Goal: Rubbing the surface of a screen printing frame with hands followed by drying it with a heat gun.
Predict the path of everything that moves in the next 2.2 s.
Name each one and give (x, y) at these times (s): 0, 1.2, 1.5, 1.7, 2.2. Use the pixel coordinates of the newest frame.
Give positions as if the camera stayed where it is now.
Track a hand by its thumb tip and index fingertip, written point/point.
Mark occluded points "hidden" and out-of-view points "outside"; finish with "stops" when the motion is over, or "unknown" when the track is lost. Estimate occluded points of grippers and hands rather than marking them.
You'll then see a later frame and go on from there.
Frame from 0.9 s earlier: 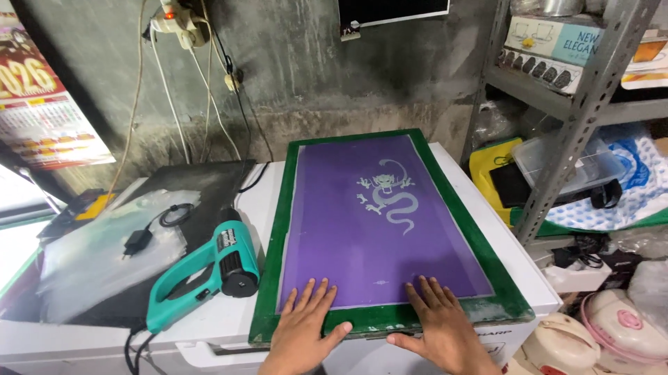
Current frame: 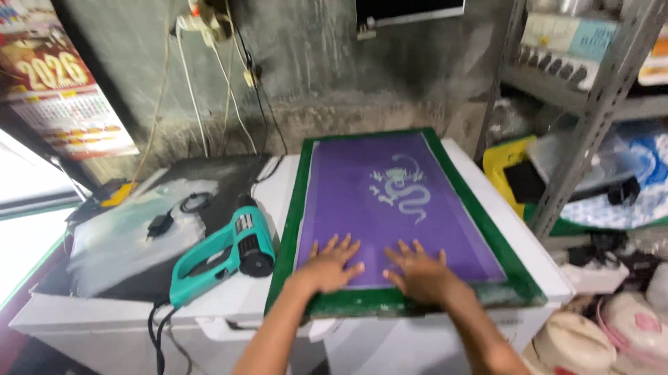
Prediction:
left hand: (364, 267)/(359, 245) (367, 260)/(350, 239) (400, 276)/(395, 254) (387, 269)/(370, 248) (383, 267)/(385, 255)
right hand: (385, 275)/(385, 252) (438, 253)/(463, 242) (406, 269)/(401, 251) (439, 265)/(442, 248) (410, 285)/(406, 268)

